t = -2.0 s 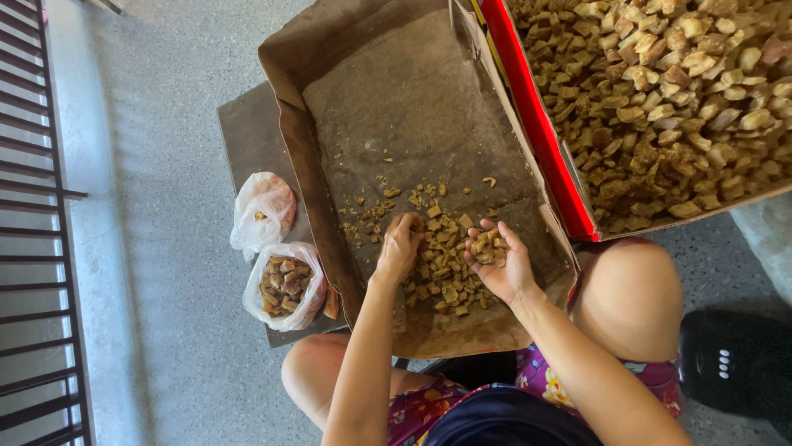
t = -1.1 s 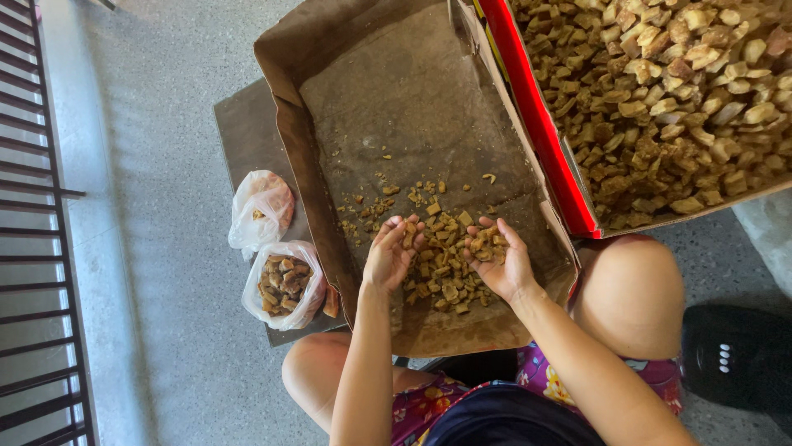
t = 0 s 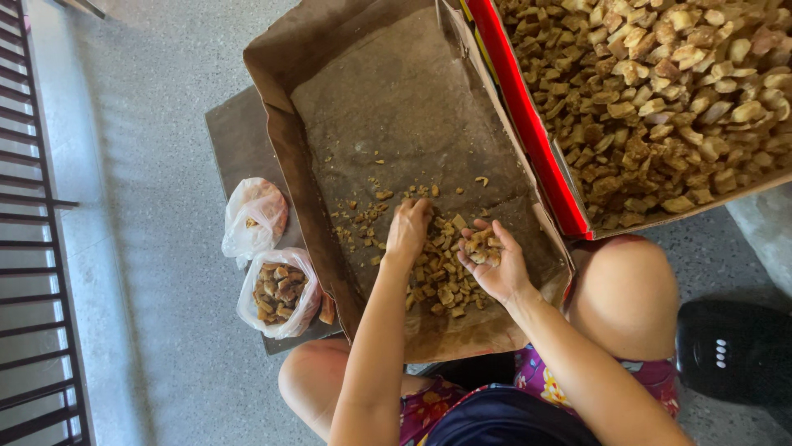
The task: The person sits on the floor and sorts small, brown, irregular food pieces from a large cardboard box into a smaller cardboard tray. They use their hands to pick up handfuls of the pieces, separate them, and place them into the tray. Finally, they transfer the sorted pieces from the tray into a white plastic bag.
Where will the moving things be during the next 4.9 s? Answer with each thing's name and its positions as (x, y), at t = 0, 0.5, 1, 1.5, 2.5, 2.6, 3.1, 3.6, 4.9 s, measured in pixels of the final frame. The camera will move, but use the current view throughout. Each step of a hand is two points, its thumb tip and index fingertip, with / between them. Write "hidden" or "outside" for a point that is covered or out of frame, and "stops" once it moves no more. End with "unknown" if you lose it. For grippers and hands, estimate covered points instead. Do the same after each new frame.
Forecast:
handful of brown food pieces: (481, 247) (483, 245) (509, 226) hidden hidden hidden hidden hidden hidden
handful of brown food pieces: hidden hidden hidden hidden (464, 204) (469, 198) (455, 238) (453, 242) hidden
left hand: (425, 212)/(426, 203) (475, 245)/(489, 222) (404, 265)/(406, 252) (399, 266)/(401, 254) (441, 229)/(438, 225) (434, 229)/(427, 221) (427, 233)/(420, 227) (438, 234)/(433, 225) (375, 236)/(381, 229)
right hand: (496, 223)/(478, 223) (503, 220)/(475, 219) (517, 196)/(513, 198) outside (471, 212)/(463, 195) (478, 201)/(467, 187) (453, 231)/(445, 225) (452, 220)/(440, 228) (452, 221)/(436, 216)

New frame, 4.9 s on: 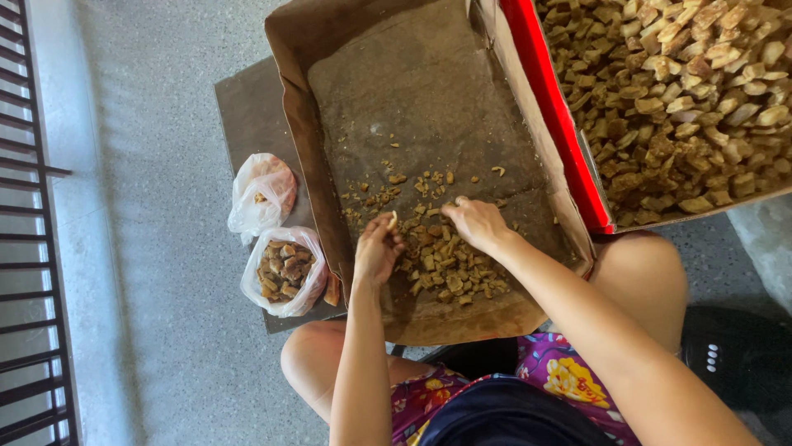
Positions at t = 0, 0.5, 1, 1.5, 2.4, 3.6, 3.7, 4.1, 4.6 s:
handful of brown food pieces: hidden hidden (483, 222) (503, 214) (492, 217) (519, 210) stops
left hand: (384, 222)/(390, 215) (402, 224)/(402, 218) (422, 223)/(422, 217) (421, 206)/(424, 197) (456, 209)/(451, 186) (424, 202)/(424, 193) (406, 199)/(405, 188) (416, 212)/(415, 208) (424, 213)/(425, 206)
right hand: (462, 211)/(445, 206) (453, 211)/(449, 207) (480, 210)/(466, 204) (502, 186)/(490, 194) (512, 184)/(485, 191) (532, 179)/(519, 187) stops

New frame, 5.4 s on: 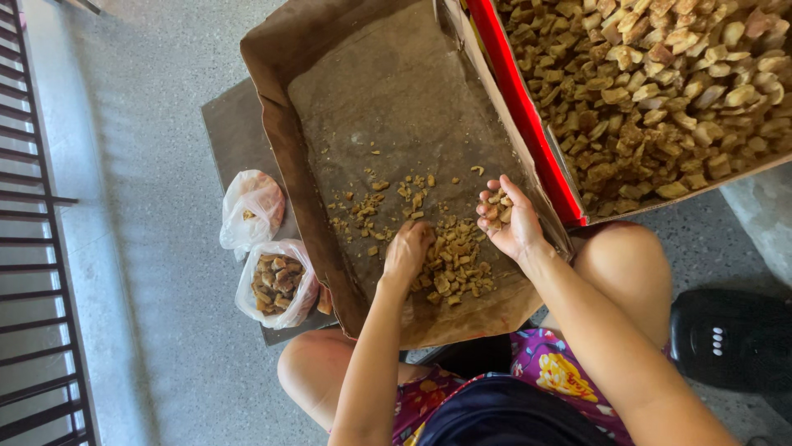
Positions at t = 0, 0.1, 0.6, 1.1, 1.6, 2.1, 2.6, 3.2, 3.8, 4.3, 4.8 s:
handful of brown food pieces: (499, 208) (499, 208) (498, 209) (481, 213) (487, 214) (484, 215) (483, 215) (477, 221) (634, 45) hidden hidden
left hand: (429, 236)/(426, 228) (428, 236)/(423, 231) (398, 227)/(396, 216) (431, 241)/(433, 226) (436, 251)/(435, 238) (440, 253)/(441, 228) (417, 237)/(421, 232) (433, 214)/(434, 198) (407, 255)/(409, 244) (420, 258)/(419, 243) (422, 253)/(422, 234)
right hand: (506, 177)/(495, 187) (506, 178)/(496, 187) (502, 178)/(490, 188) (484, 184)/(470, 195) (493, 184)/(481, 194) (492, 184)/(480, 193) (495, 182)/(475, 191) (489, 188)/(470, 198) outside/(641, 12) (533, 122)/(531, 119) (471, 226)/(468, 216)

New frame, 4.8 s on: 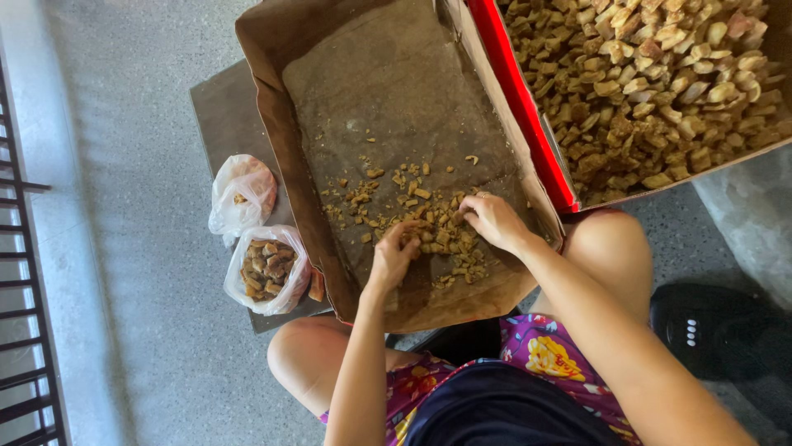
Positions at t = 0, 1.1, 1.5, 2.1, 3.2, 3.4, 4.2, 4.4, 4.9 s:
handful of brown food pieces: hidden (448, 235) (483, 210) (473, 223) (481, 208) (498, 205) (492, 210) (492, 210) (472, 220)
left hand: (417, 244)/(417, 225) (425, 236)/(421, 210) (434, 259)/(435, 242) (427, 231)/(427, 215) (420, 216)/(419, 200) (428, 233)/(430, 221) (434, 238)/(437, 227) (427, 237)/(427, 228) (452, 219)/(454, 200)
right hand: (466, 217)/(463, 208) (454, 209)/(443, 222) (479, 186)/(472, 192) (474, 208)/(460, 205) (487, 198)/(476, 187) (504, 187)/(496, 181) (499, 187)/(488, 187) (499, 186)/(486, 186) (491, 187)/(463, 196)

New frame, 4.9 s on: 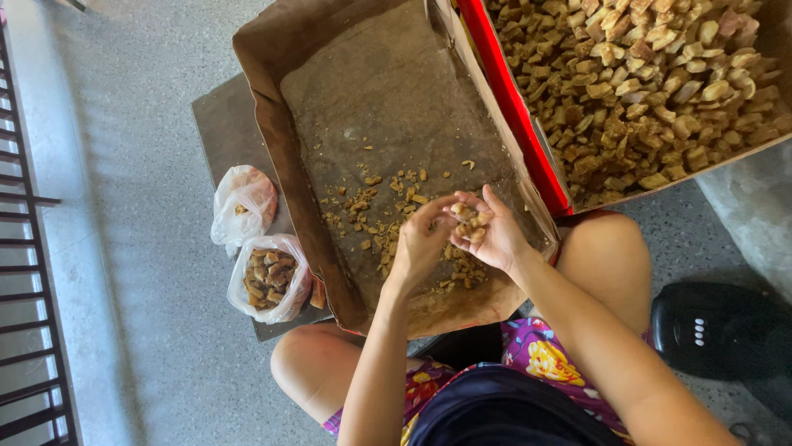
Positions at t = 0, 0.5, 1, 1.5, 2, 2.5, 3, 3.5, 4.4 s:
handful of brown food pieces: (470, 222) (497, 210) (502, 207) (475, 211) (489, 210) (489, 213) (487, 214) (482, 216) hidden
left hand: (449, 221)/(452, 203) (445, 251)/(443, 238) (429, 249)/(434, 233) (446, 229)/(445, 201) (433, 252)/(426, 246) (422, 229)/(424, 223) (435, 231)/(434, 226) (468, 216)/(465, 190) (395, 243)/(392, 231)
right hand: (488, 188)/(461, 198) (506, 183)/(495, 189) (511, 180)/(500, 185) (495, 180)/(471, 186) (501, 180)/(483, 182) (500, 182)/(484, 184) (502, 183)/(482, 186) (497, 185)/(472, 187) unknown

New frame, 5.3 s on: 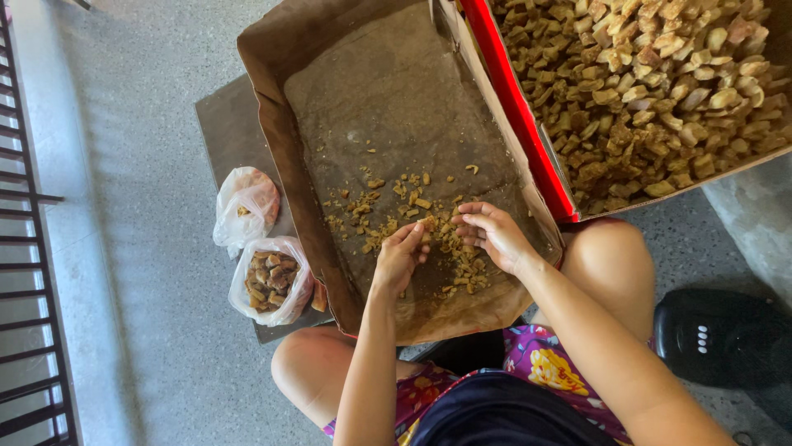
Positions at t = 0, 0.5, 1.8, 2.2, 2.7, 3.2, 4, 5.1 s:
handful of brown food pieces: (460, 219) (475, 226) (484, 220) (487, 213) (483, 215) (473, 222) hidden hidden
left hand: (418, 224)/(428, 224) (413, 218)/(408, 212) (404, 256)/(403, 249) (415, 236)/(420, 232) (398, 250)/(390, 235) (417, 221)/(416, 208) (413, 212)/(420, 206) (394, 206)/(392, 185)
right hand: (467, 216)/(461, 209) (475, 199)/(464, 210) (484, 196)/(476, 202) (491, 190)/(480, 196) (491, 190)/(476, 198) (474, 198)/(467, 204) (635, 34)/(669, 2) (471, 201)/(465, 195)

